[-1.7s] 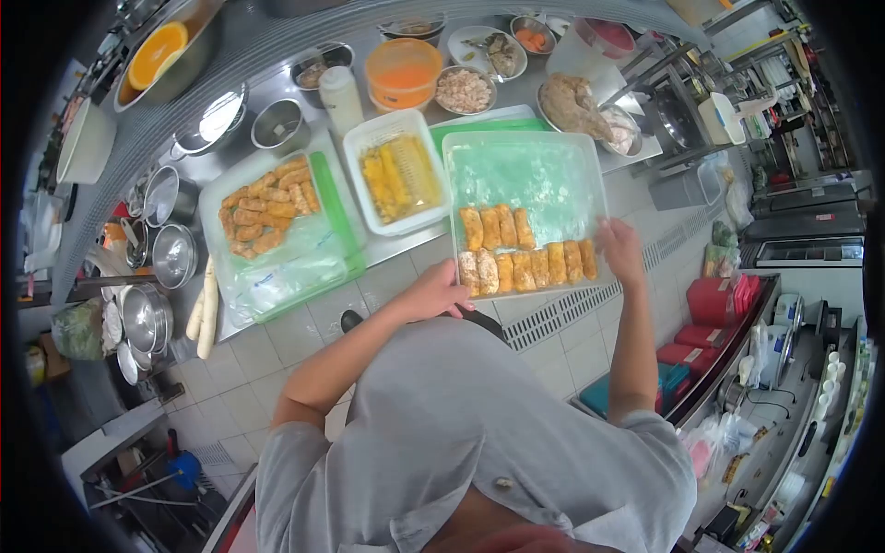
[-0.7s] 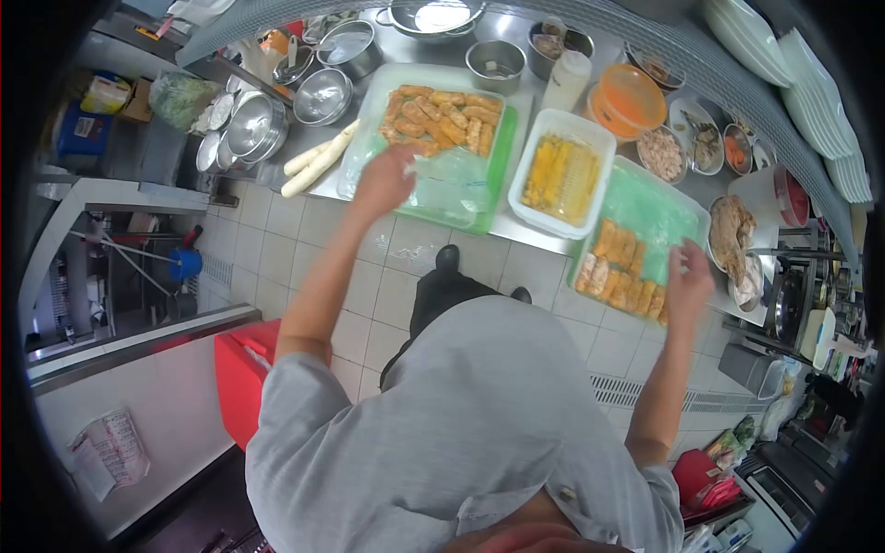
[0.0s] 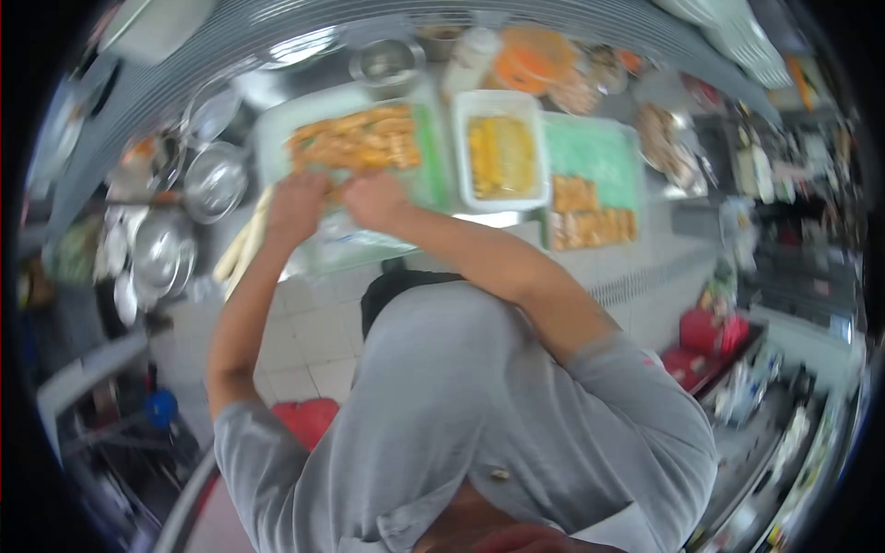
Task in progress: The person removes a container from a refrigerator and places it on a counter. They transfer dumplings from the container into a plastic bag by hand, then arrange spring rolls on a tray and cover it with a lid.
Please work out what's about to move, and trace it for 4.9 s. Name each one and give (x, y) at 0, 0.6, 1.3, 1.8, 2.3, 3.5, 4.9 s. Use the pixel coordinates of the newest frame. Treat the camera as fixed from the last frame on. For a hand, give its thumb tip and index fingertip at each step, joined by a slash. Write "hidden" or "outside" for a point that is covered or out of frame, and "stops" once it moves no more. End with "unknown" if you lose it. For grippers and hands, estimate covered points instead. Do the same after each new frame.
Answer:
handful of fried spring rolls: (348, 188) (606, 193) (627, 190) hidden hidden hidden hidden
handful of fried spring rolls: (307, 185) (384, 160) (613, 190) (607, 190) stops
handful of fried spring rolls: hidden hidden hidden (435, 148) (398, 139) (637, 175) (629, 187)
pair of fried spring rolls: hidden hidden hidden (399, 158) (361, 161) (489, 150) (556, 154)
left hand: (315, 198)/(320, 189) (386, 184)/(402, 151) (613, 185)/(620, 181) (571, 158)/(577, 143) (352, 186)/(365, 158) (473, 172)/(484, 132) (337, 159)/(344, 139)
right hand: (359, 203)/(359, 198) (601, 200)/(606, 201) (632, 195)/(633, 194) (602, 171)/(606, 159) (402, 162)/(406, 147) (630, 183)/(638, 170) (405, 131)/(398, 115)

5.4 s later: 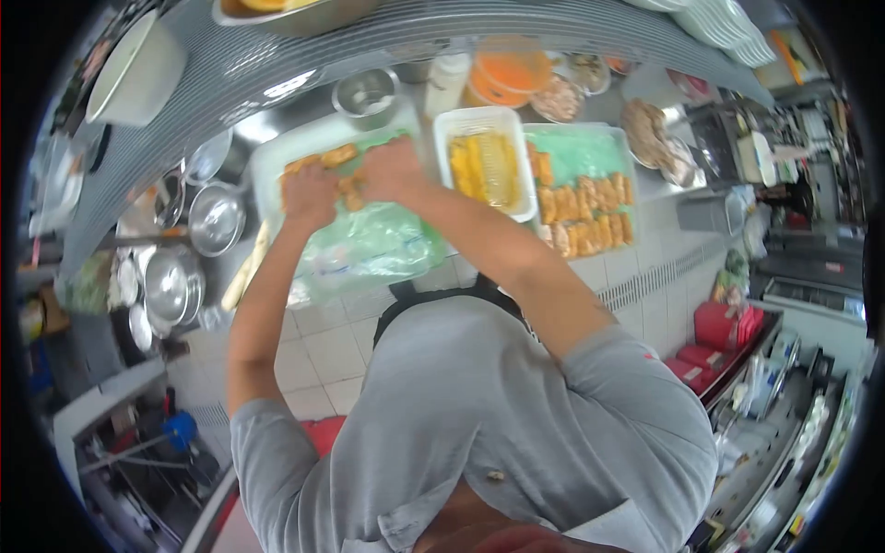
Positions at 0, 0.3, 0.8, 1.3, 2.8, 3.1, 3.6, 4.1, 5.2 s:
handful of fried spring rolls: (362, 180) (402, 170) (558, 157) (561, 164) stops
pair of fried spring rolls: (348, 195) (348, 195) (346, 184) (422, 167) (589, 165) stops
handful of fried spring rolls: hidden (342, 155) (342, 155) (342, 155) (335, 157) (329, 164) (522, 164) (609, 152) (609, 161)
handful of fried spring rolls: hidden hidden hidden (329, 191) (310, 200) (313, 201) (374, 170) (647, 149) (644, 155)
left hand: (327, 195)/(331, 181) (332, 186)/(327, 173) (354, 189)/(337, 170) (435, 179)/(421, 150) (297, 219)/(299, 191) (311, 210)/(301, 189) (370, 189)/(363, 165) (606, 149)/(616, 146) (623, 155)/(620, 135)
right hand: (370, 188)/(380, 168) (414, 188)/(430, 164) (564, 162)/(583, 160) (468, 183)/(461, 186) (361, 171)/(352, 158) (348, 170)/(348, 165) (531, 171)/(537, 166) (638, 165)/(646, 159) (643, 182)/(647, 170)

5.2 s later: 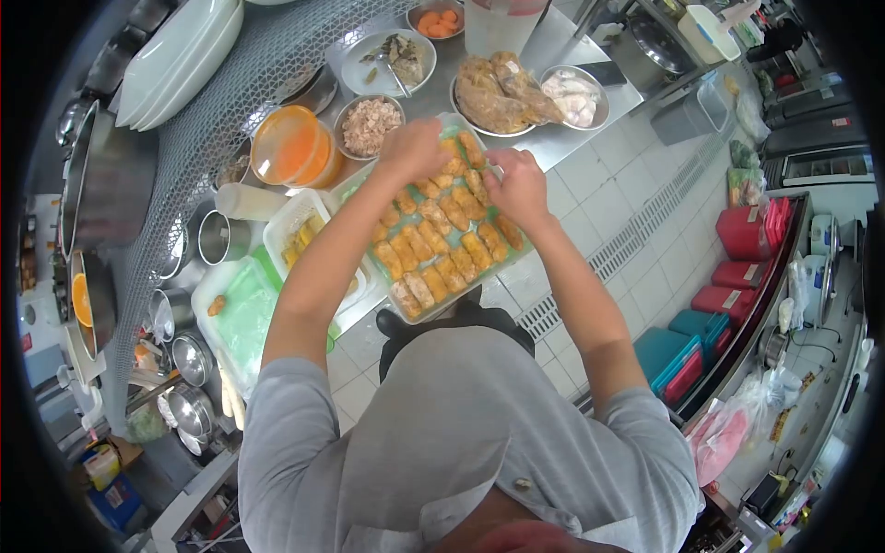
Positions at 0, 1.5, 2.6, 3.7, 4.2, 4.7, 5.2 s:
clear rectangular plastic tray: (433, 221) (433, 221) (433, 221) (440, 235) (481, 256) (553, 232) (470, 249)
green plastic lid: (430, 218) (430, 218) (430, 218) (430, 218) (439, 235) (397, 303) (318, 368)
single fried spring roll: (217, 306) (212, 302) (413, 151) (452, 152) stops
left hand: (448, 156)/(437, 131) (214, 306)/(210, 303) (395, 171)/(390, 159) (401, 304)/(405, 297) (425, 320)/(425, 307) (379, 397)/(371, 372) (329, 471)/(317, 451)
right hand: (489, 174)/(489, 155) (432, 229)/(437, 215) (534, 231)/(542, 221) (537, 267)/(535, 256) (590, 286)/(567, 261) (659, 291)/(635, 261) (573, 277)/(549, 255)

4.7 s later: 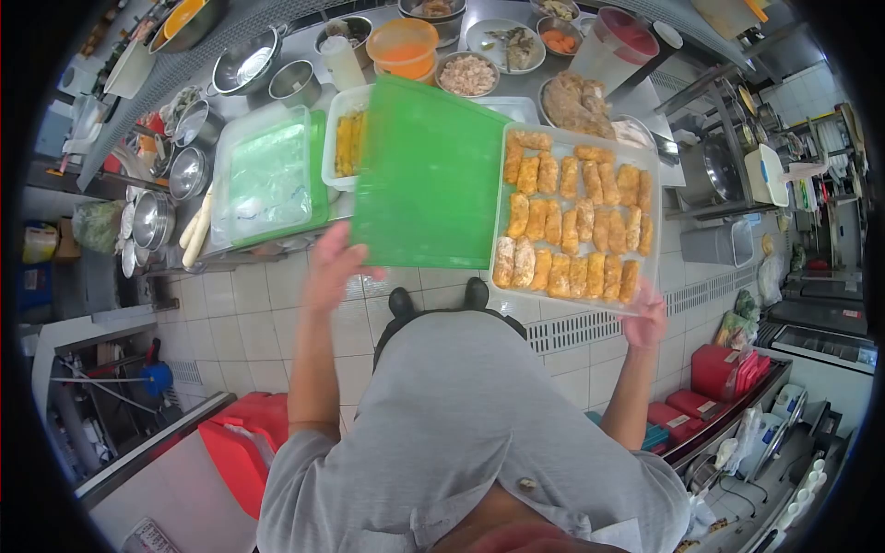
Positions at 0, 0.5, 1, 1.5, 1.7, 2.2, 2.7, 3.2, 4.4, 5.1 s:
clear rectangular plastic tray: (577, 216) (500, 197) hidden hidden hidden hidden hidden hidden hidden hidden
green plastic lid: (433, 177) (340, 169) (479, 174) (479, 168) (483, 170) (478, 166) (477, 165) (476, 159) stops
left hand: (361, 248)/(369, 225) (260, 295)/(264, 268) (401, 228)/(411, 215) (416, 221)/(411, 232) (418, 216)/(406, 226) (414, 214)/(402, 222) (410, 206)/(403, 218) (411, 200)/(405, 212) (425, 204)/(422, 212) (435, 199)/(430, 200)
right hand: (646, 308)/(634, 276) (576, 263)/(563, 237) (564, 212)/(555, 207) (563, 206)/(560, 198) (564, 209)/(562, 201) (563, 205)/(561, 198) (559, 199)/(559, 196) (560, 190)/(562, 194) (560, 183)/(566, 196) (559, 186)/(543, 195)

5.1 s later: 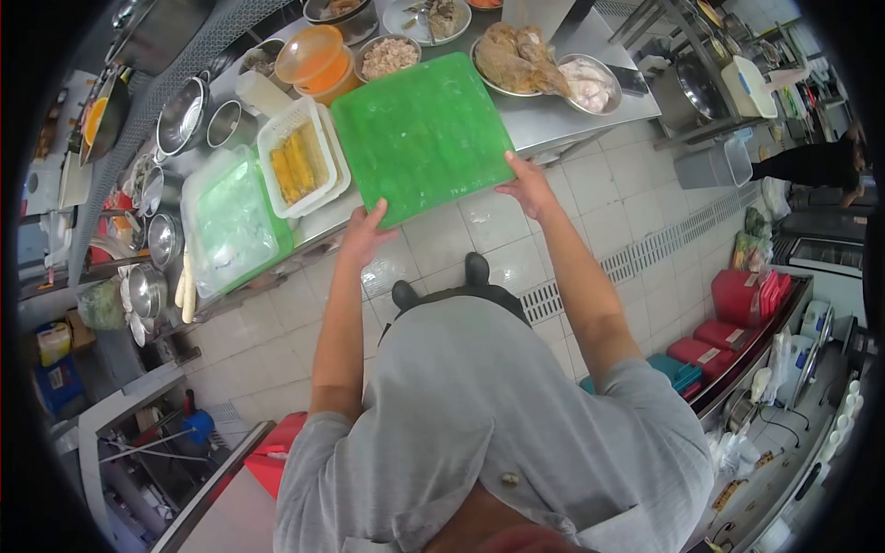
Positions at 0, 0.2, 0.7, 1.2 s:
green plastic lid: (423, 138) (424, 154) (426, 170) (422, 167)
left hand: (381, 200)/(383, 200) (385, 222)/(392, 218) (395, 243)/(402, 230) (391, 241)/(395, 224)
right hand: (509, 150)/(497, 163) (513, 171)/(500, 180) (468, 129)/(480, 91) (428, 108)/(452, 86)

